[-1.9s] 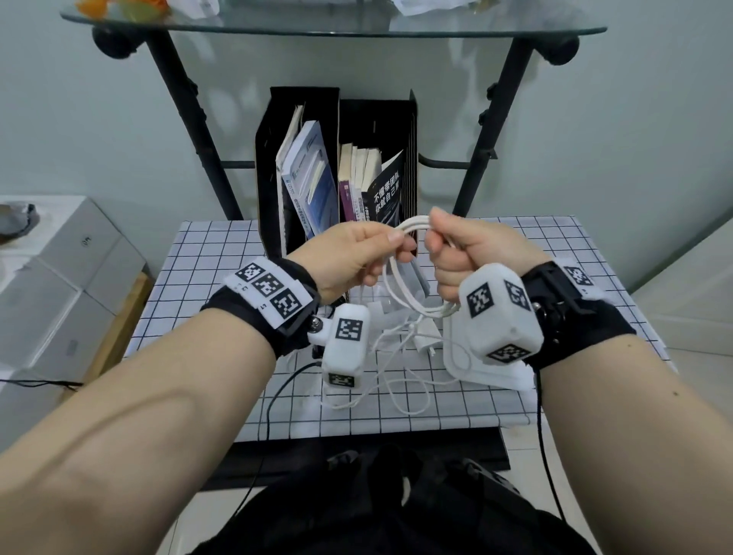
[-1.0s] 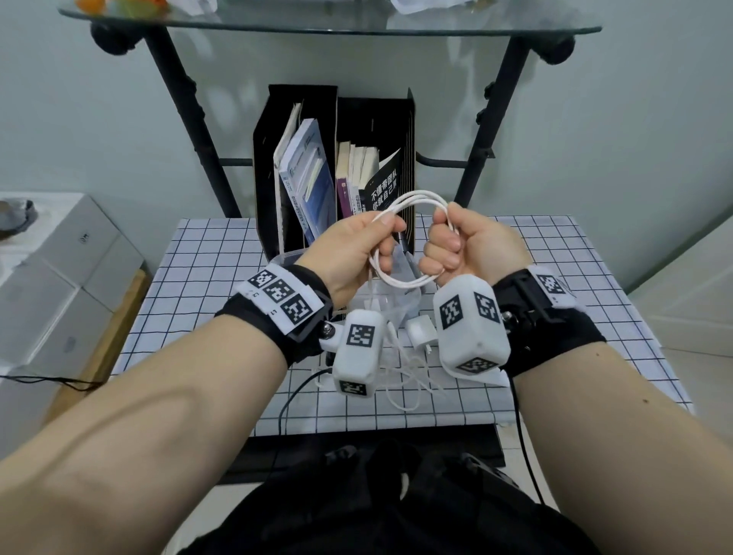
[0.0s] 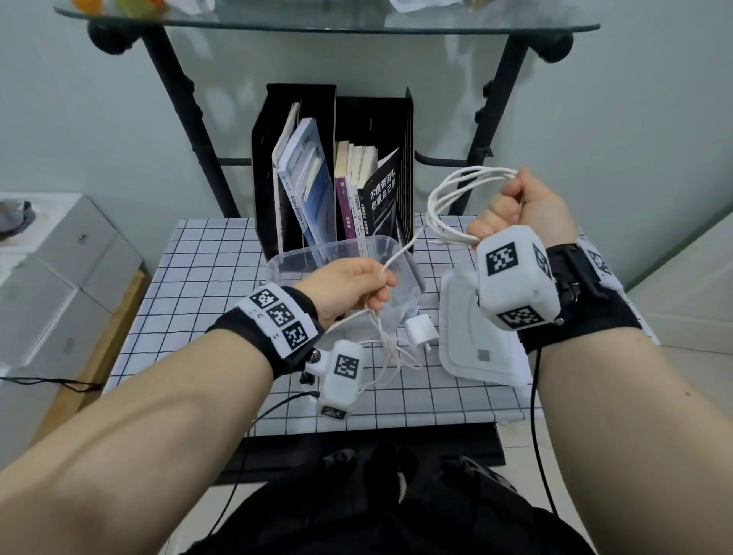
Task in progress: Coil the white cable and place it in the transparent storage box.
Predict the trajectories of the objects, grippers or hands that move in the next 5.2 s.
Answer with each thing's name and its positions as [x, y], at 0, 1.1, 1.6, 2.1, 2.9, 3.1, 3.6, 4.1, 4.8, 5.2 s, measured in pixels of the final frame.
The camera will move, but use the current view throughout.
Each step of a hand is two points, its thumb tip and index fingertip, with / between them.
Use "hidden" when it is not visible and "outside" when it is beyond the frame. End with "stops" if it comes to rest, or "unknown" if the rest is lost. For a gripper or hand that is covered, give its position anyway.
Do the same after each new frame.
white cable: [460, 208] [410, 239] [413, 254] [424, 221] [462, 170] [448, 189] [429, 238] [438, 205] [447, 190] [463, 187]
left hand: [383, 279]/[393, 286] [411, 274]/[412, 271] [404, 284]/[409, 263] [415, 289]/[409, 283] [400, 297]/[402, 283] [411, 278]/[419, 272] [376, 229]/[390, 236] [388, 272]/[397, 268] [388, 303]/[394, 291] [370, 324]/[383, 303]
right hand: [516, 171]/[516, 195] [403, 223]/[396, 244] [404, 229]/[402, 247] [411, 226]/[411, 208] [466, 170]/[469, 147] [454, 186]/[453, 167] [427, 209]/[431, 214] [483, 152]/[479, 178] [493, 137]/[490, 164] [514, 136]/[504, 162]

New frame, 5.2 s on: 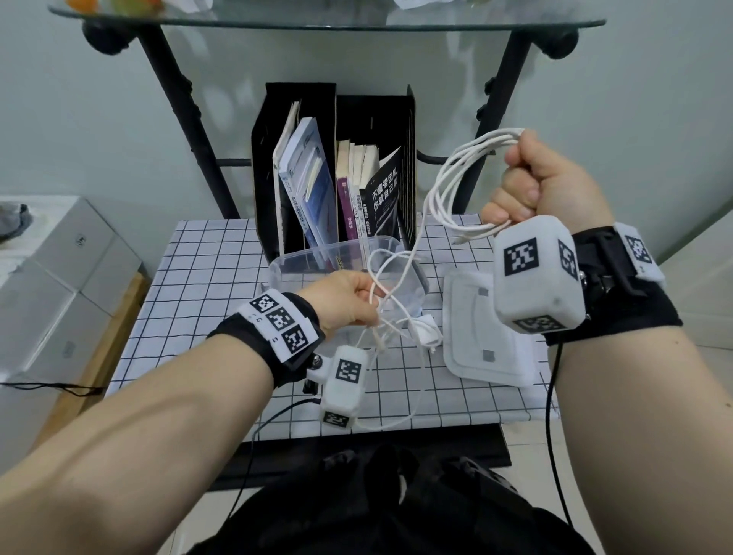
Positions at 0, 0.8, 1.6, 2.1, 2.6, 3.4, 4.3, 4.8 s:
white cable: [470, 188] [456, 174] [496, 159] [457, 229] [429, 257] [466, 234] [519, 206] [514, 207]
left hand: [374, 328]/[387, 306] [417, 275]/[427, 244] [413, 280]/[430, 288] [434, 248]/[437, 250] [421, 234]/[412, 235] [384, 259]/[398, 243] [355, 289]/[357, 270] [318, 254]/[332, 245]
right hand: [522, 136]/[512, 163] [508, 115]/[500, 144] [553, 116]/[534, 127] [448, 211]/[433, 218] [409, 247]/[413, 248] [480, 203]/[478, 209] [544, 180]/[567, 186] [540, 178]/[547, 186]

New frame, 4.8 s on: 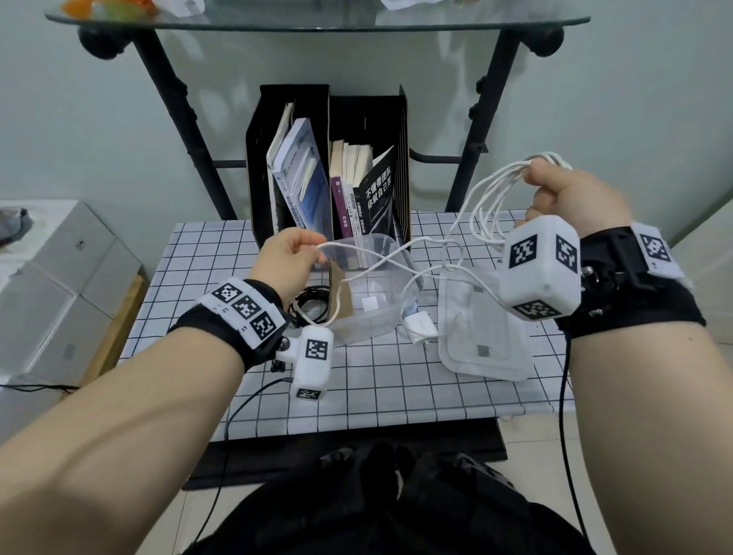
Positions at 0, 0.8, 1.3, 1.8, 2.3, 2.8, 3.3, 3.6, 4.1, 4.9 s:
white cable: [502, 201] [453, 197] [474, 202] [501, 181] [493, 175] [457, 179] [451, 183] [447, 188] [456, 185] [466, 190]
left hand: [312, 251]/[325, 242] [408, 252]/[412, 237] [358, 257]/[365, 257] [352, 293]/[355, 291] [362, 299]/[372, 289] [418, 269]/[409, 271] [426, 248]/[413, 260] [424, 261]/[421, 233] [409, 257]/[406, 256] [417, 284]/[406, 291]
right hand: [526, 172]/[532, 179] [470, 160]/[474, 174] [496, 166]/[499, 180] [532, 138]/[539, 154] [522, 134]/[531, 150] [485, 140]/[490, 154] [480, 142]/[480, 158] [474, 148]/[476, 163] [484, 146]/[485, 163] [494, 153]/[497, 167]

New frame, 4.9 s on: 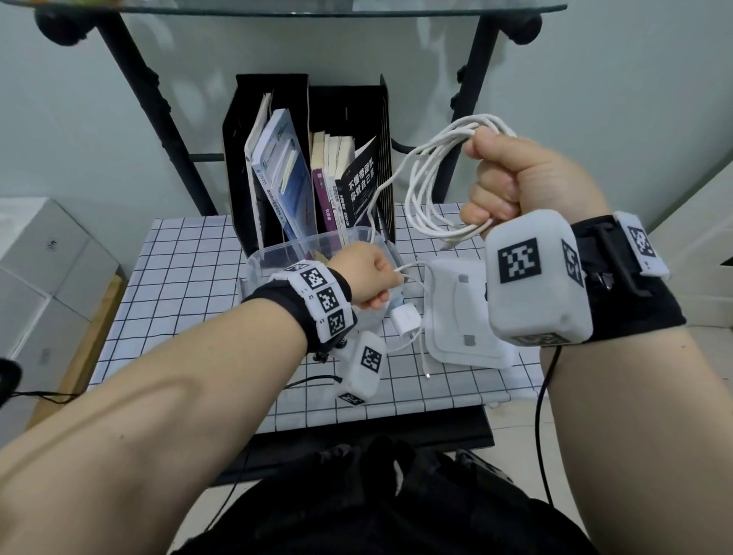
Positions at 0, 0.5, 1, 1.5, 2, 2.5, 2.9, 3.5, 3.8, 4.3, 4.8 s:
white cable: [447, 180] [477, 199] [498, 202] [510, 196] [505, 190] [482, 168] [470, 175] [460, 163] [465, 168] [439, 227] [433, 209]
left hand: [401, 276]/[391, 283] [375, 247]/[382, 260] [310, 220]/[331, 207] [301, 215]/[318, 205] [318, 221]/[337, 216] [377, 249]/[390, 244] [365, 217]/[383, 213] [387, 267]/[398, 262] [412, 250]/[423, 248] [398, 181]/[407, 193] [401, 214]/[416, 234]
right hand: [473, 141]/[476, 155] [507, 162]/[509, 176] [529, 168]/[533, 177] [544, 161]/[552, 173] [539, 151]/[547, 165] [517, 123]/[522, 143] [505, 131]/[505, 148] [501, 116]/[502, 137] [505, 122]/[506, 142] [468, 183]/[474, 207] [480, 153]/[506, 205]

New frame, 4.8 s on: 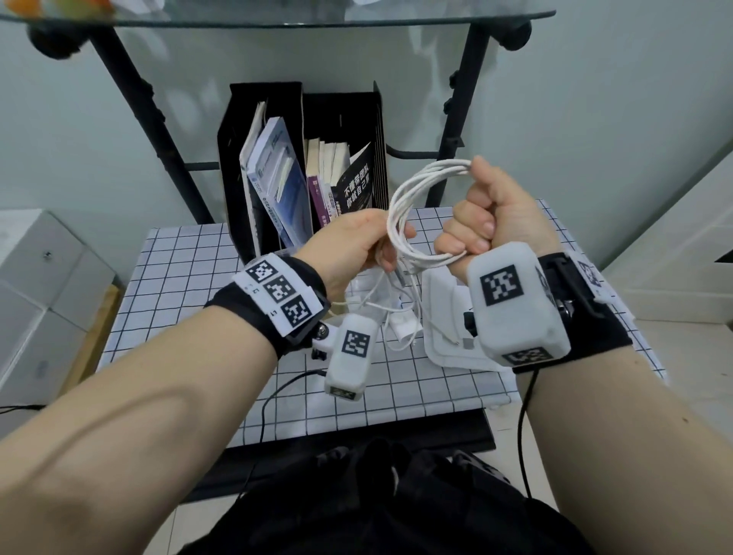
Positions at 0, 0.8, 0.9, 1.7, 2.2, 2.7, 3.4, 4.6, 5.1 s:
white cable: [428, 215] [466, 230] [447, 239] [399, 284] [416, 268] [422, 258] [461, 233] [419, 274] [399, 290]
left hand: [397, 221]/[413, 240] [415, 266]/[422, 276] [422, 261]/[424, 270] [409, 247]/[405, 241] [376, 228]/[377, 252] [376, 240]/[384, 260] [393, 297]/[409, 296] [419, 261]/[427, 259] [416, 248]/[409, 235]
right hand: [473, 159]/[501, 210] [464, 202]/[467, 206] [437, 215]/[437, 217] [396, 224]/[407, 259] [428, 211]/[438, 240] [442, 197]/[449, 227] [515, 189]/[504, 212] [406, 252]/[402, 257] [405, 233]/[410, 260]

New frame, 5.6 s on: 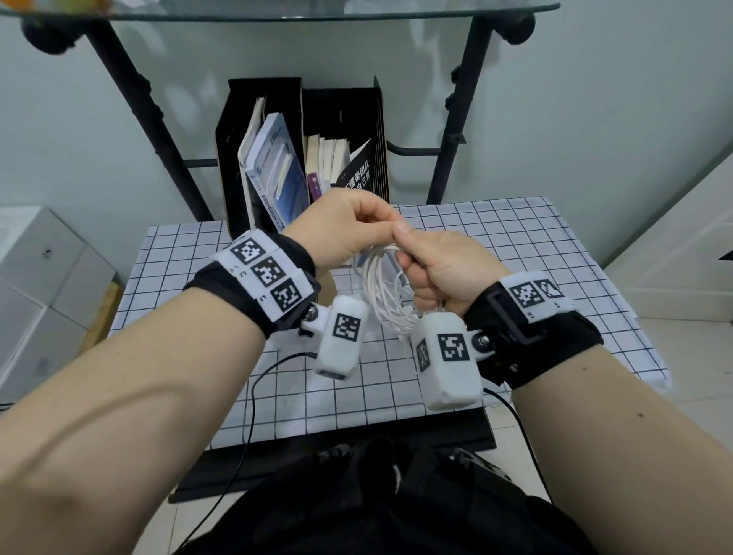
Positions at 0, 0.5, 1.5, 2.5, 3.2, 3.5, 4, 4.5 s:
white cable: [392, 288] [405, 253] [407, 237] [405, 213] [416, 211] [433, 203] [480, 212] [465, 220]
left hand: [404, 229]/[402, 228] [387, 212]/[407, 240] [398, 222]/[393, 242] [382, 194]/[396, 216] [401, 202]/[406, 246] [409, 210]/[420, 251] [380, 288]/[399, 285] [397, 281]/[414, 273]
right hand: [396, 220]/[405, 261] [435, 192]/[433, 232] [445, 182]/[440, 216] [419, 187]/[407, 208] [451, 164]/[435, 209] [479, 155]/[462, 199] [512, 175]/[498, 191] [456, 206]/[443, 216]

